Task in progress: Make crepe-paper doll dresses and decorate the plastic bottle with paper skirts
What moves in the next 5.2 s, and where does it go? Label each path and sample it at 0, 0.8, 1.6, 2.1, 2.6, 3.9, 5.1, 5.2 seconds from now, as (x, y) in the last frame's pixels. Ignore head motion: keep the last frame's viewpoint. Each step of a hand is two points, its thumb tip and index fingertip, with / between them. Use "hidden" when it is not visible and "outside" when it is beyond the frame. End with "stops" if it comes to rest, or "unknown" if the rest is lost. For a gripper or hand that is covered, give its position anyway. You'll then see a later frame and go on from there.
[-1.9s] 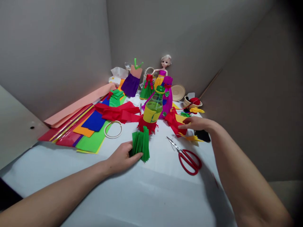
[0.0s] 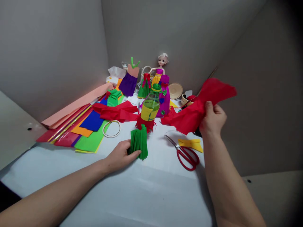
red crepe-paper dress: (198, 110) (167, 129) stops
small yellow pleated paper dress: (190, 145) (190, 145) (198, 138) (182, 136) (181, 137) (161, 112) stops
right hand: (206, 103)/(205, 110) (189, 141)/(187, 139) (192, 133)/(196, 134) (182, 132)/(185, 131) (180, 132)/(183, 130) (162, 111)/(162, 107) stops

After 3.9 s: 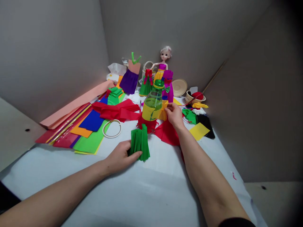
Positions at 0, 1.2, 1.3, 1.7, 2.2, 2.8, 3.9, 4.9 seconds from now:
small yellow pleated paper dress: (163, 111) (163, 110) (163, 111) (163, 111) (163, 111) (162, 113) (162, 111) (189, 116)
right hand: (165, 109)/(165, 106) (166, 109)/(166, 107) (166, 109)/(167, 107) (166, 109)/(167, 107) (166, 110)/(166, 108) (166, 109)/(167, 108) (156, 115)/(160, 118) (192, 114)/(191, 116)

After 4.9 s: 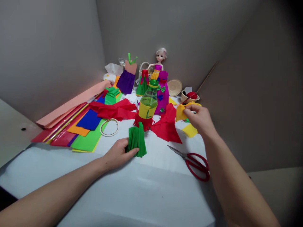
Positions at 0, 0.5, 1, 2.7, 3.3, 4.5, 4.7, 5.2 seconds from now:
red crepe-paper dress: (167, 126) (167, 126) (167, 126) hidden (194, 122) (183, 133) (184, 133) (242, 92)
small yellow pleated paper dress: (182, 113) (185, 130) (184, 129) (184, 132) stops
right hand: (186, 112)/(184, 114) (185, 123)/(189, 125) (188, 128)/(181, 128) unknown

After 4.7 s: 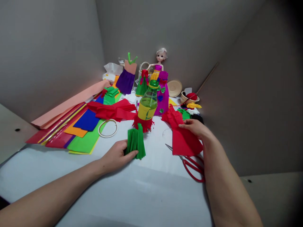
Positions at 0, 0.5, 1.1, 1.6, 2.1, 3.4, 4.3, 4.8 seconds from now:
red crepe-paper dress: (184, 135) (244, 94) (205, 100) (178, 119) (174, 120) stops
red crepe-paper scrap: (167, 116) (167, 116) (167, 116) (167, 116) (166, 113) (208, 154) (215, 150) (215, 150)
right hand: (177, 125)/(182, 126) (241, 96)/(251, 100) (209, 94)/(210, 97) (181, 112)/(184, 112) (164, 118)/(168, 111) (193, 130)/(197, 126) (182, 127)/(182, 127) (176, 128)/(177, 128)

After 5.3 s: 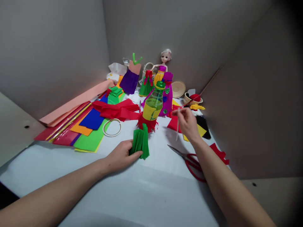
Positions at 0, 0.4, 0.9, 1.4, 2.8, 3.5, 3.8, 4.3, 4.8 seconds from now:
thin white strip: (178, 128) (167, 122) (168, 121) (168, 121) (167, 121) (165, 122) (165, 122) (165, 122) (163, 119)
right hand: (178, 113)/(173, 111) (169, 121)/(167, 121) (167, 117)/(165, 118) (169, 116)/(168, 115) (166, 117)/(165, 118) (166, 116)/(165, 117) (165, 116)/(164, 117) (164, 119)/(167, 119) (167, 117)/(166, 118)

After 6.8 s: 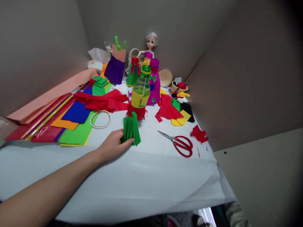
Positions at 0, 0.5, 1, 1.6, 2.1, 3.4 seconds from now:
red crepe-paper dress: (167, 109) (167, 109) (167, 109) (167, 109) (168, 104) (162, 121)

